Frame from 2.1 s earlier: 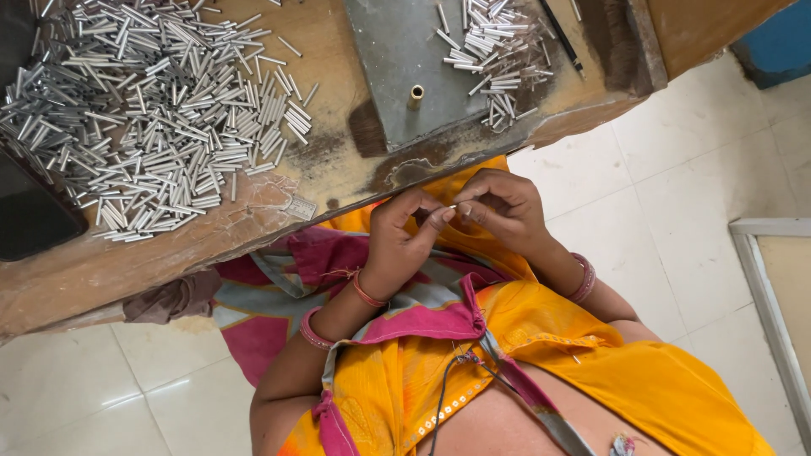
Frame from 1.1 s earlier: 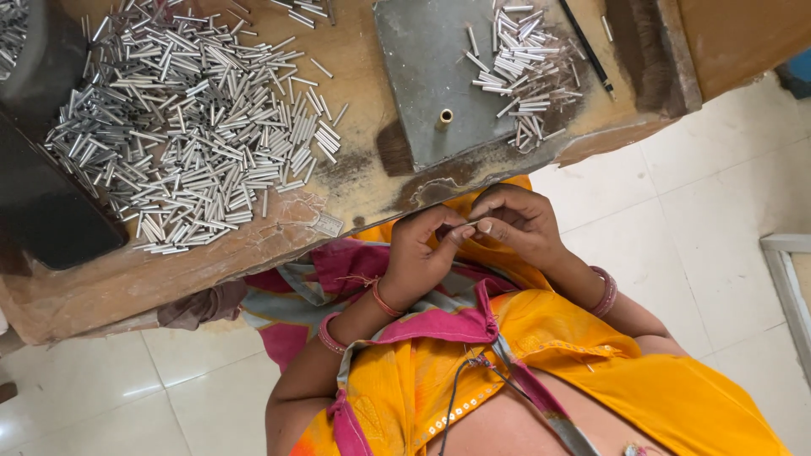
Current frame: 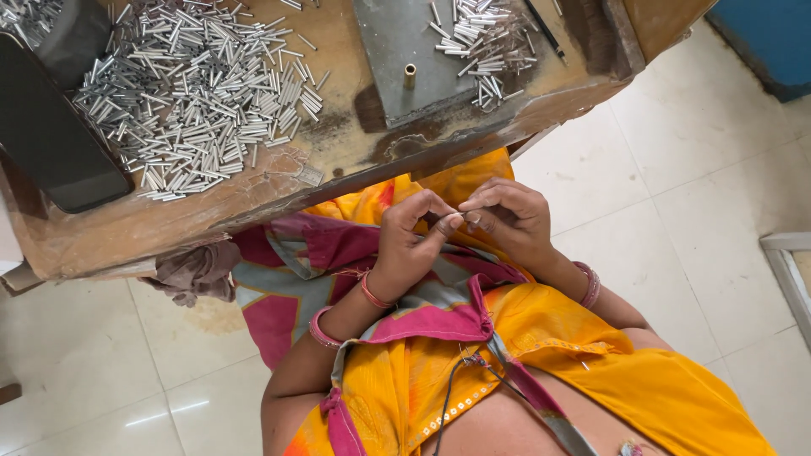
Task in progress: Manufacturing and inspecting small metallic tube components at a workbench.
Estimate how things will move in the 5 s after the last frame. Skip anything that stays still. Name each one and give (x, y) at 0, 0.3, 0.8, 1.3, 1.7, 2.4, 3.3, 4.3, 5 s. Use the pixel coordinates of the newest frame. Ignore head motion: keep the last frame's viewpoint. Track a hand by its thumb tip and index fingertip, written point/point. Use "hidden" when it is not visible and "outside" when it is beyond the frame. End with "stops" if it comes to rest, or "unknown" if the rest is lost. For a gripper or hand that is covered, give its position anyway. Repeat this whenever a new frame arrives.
small silver metal tube: (459, 214) (458, 213) (462, 213) (452, 199) (467, 192) (474, 197) hidden hidden hidden
left hand: (459, 217)/(450, 218) (460, 217)/(450, 218) (464, 217)/(454, 218) (448, 204)/(443, 208) (461, 194)/(456, 194) (472, 198)/(463, 200) (388, 110)/(378, 64) (356, 80)/(356, 57) (375, 77)/(366, 72)
right hand: (470, 215)/(467, 207) (471, 215)/(466, 208) (474, 217)/(471, 210) (463, 201)/(467, 195) (480, 196)/(481, 188) (488, 198)/(489, 191) (447, 59)/(452, 23) (379, 68)/(383, 60) (427, 124)/(430, 116)

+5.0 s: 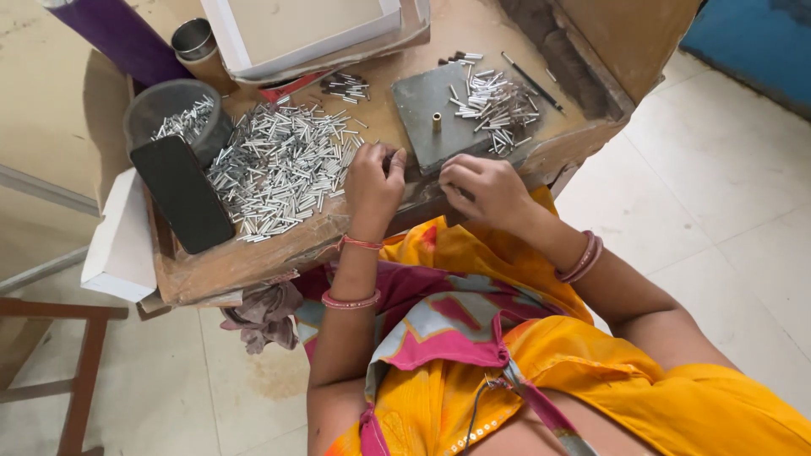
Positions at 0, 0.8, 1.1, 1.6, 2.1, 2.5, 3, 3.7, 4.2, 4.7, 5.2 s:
left hand: (405, 158)/(398, 156) (418, 175)/(422, 157) (444, 203)/(449, 195) (442, 210)/(440, 206) (382, 201)/(375, 203) (410, 211)/(404, 207) (366, 149)/(358, 138) (413, 198)/(415, 191) (450, 216)/(448, 204) (449, 231)/(448, 225) (444, 229)/(442, 227)
right hand: (445, 188)/(447, 181) (450, 190)/(447, 185) (463, 201)/(456, 201) (454, 208)/(456, 201) (419, 179)/(416, 165) (418, 223)/(413, 201) (447, 182)/(446, 177) (449, 192)/(451, 187) (472, 205)/(462, 206) (468, 222)/(463, 224) (464, 230)/(458, 229)

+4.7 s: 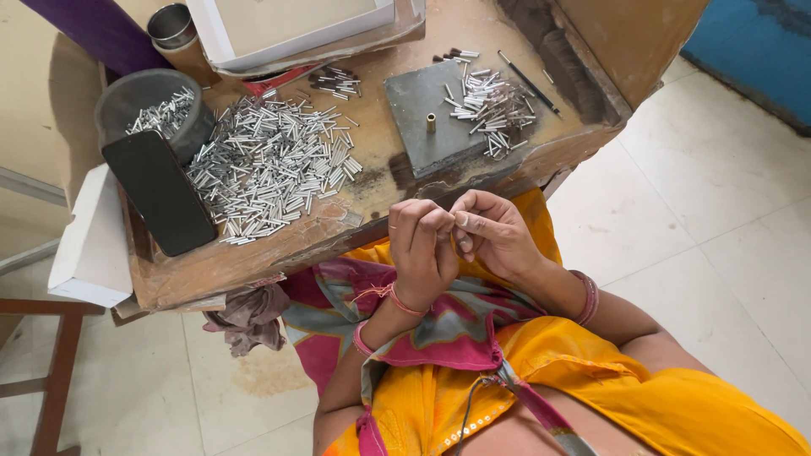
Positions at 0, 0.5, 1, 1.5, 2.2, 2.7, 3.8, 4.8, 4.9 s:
left hand: (448, 222)/(447, 217) (443, 221)/(442, 219) (446, 222)/(444, 219) (451, 219)/(452, 215) (449, 230)/(454, 216) (447, 229)/(452, 215) (465, 232)/(453, 228) stops
right hand: (466, 213)/(460, 215) (462, 221)/(455, 220) (463, 222)/(457, 221) (469, 221)/(463, 221) (474, 224)/(466, 219) (469, 226)/(460, 221) (488, 225)/(482, 222) (490, 232)/(482, 228) (488, 232)/(482, 227)

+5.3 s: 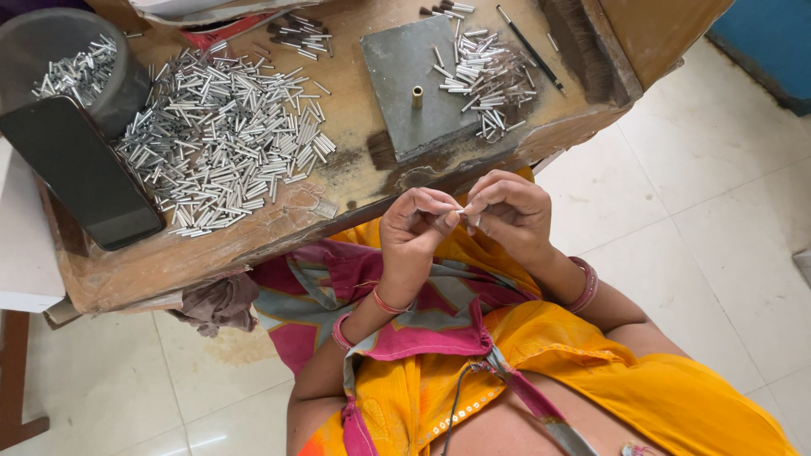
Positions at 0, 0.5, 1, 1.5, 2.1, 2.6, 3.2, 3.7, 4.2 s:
left hand: (456, 214)/(442, 213) (454, 214)/(442, 213) (457, 219)/(448, 215) (455, 210)/(452, 207) (447, 216)/(459, 200) (450, 217)/(458, 198) (455, 223)/(467, 215) (451, 216)/(449, 208) (449, 216)/(440, 207)
right hand: (473, 215)/(474, 211) (469, 211)/(468, 208) (473, 216)/(470, 211) (485, 214)/(479, 207) (475, 210)/(469, 204) (477, 217)/(461, 210) (487, 217)/(480, 212) (489, 216)/(486, 211) (468, 232)/(462, 228)

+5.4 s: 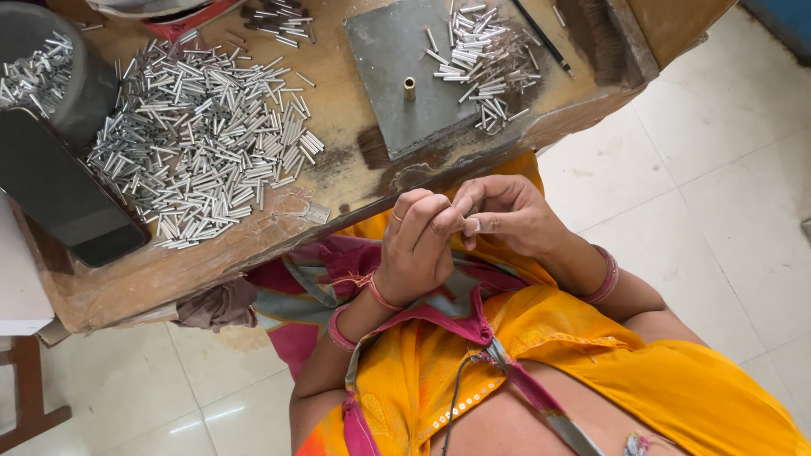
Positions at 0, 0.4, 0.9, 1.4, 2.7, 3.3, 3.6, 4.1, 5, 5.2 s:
small silver metal tube: hidden (458, 211) (467, 217) (464, 217) (463, 213) (470, 222) (470, 227) (470, 223) hidden hidden
left hand: (448, 223)/(457, 208) (454, 220)/(463, 215) (462, 219)/(450, 215) (458, 220)/(442, 218) (458, 216)/(445, 213) (465, 226)/(456, 220) (467, 230)/(457, 224) (467, 227)/(455, 222) (451, 207)/(460, 196) (445, 211)/(455, 197)
right hand: (476, 218)/(462, 213) (485, 212)/(478, 207) (491, 215)/(486, 210) (491, 218)/(483, 214) (483, 212)/(478, 206) (478, 214)/(475, 213) (478, 219)/(473, 218) (478, 219)/(475, 215) (472, 209)/(462, 203) (473, 209)/(459, 203)

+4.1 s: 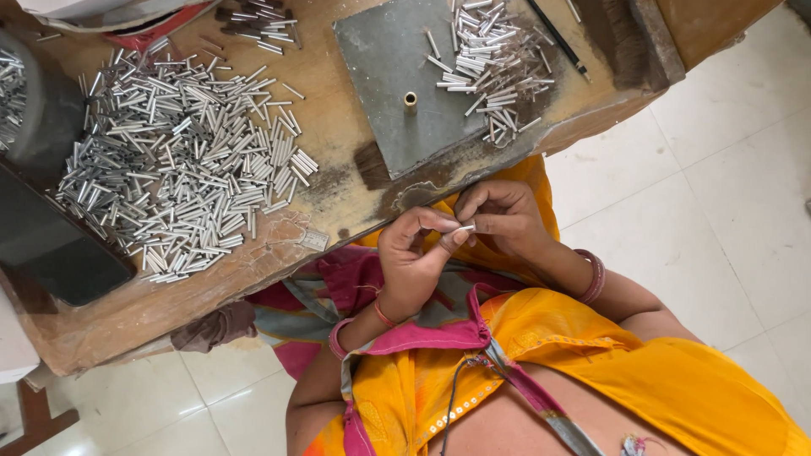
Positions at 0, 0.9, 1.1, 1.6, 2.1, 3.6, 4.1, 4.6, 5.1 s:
small silver metal tube: (465, 228) hidden hidden hidden (456, 209) (459, 213) (462, 214) (460, 223) (465, 217)
left hand: (462, 234)/(449, 229) (445, 218)/(455, 208) (439, 221)/(450, 208) (446, 222)/(456, 208) (448, 212)/(434, 211) (453, 218)/(437, 216) (455, 221)/(441, 218) (455, 228)/(443, 225) (463, 231)/(466, 229)
right hand: (474, 221)/(470, 217) (468, 213)/(456, 206) (469, 215)/(453, 207) (469, 221)/(457, 213) (485, 209)/(480, 205) (485, 213)/(477, 208) (480, 212)/(475, 207) (483, 221)/(477, 214) (484, 219)/(476, 213)

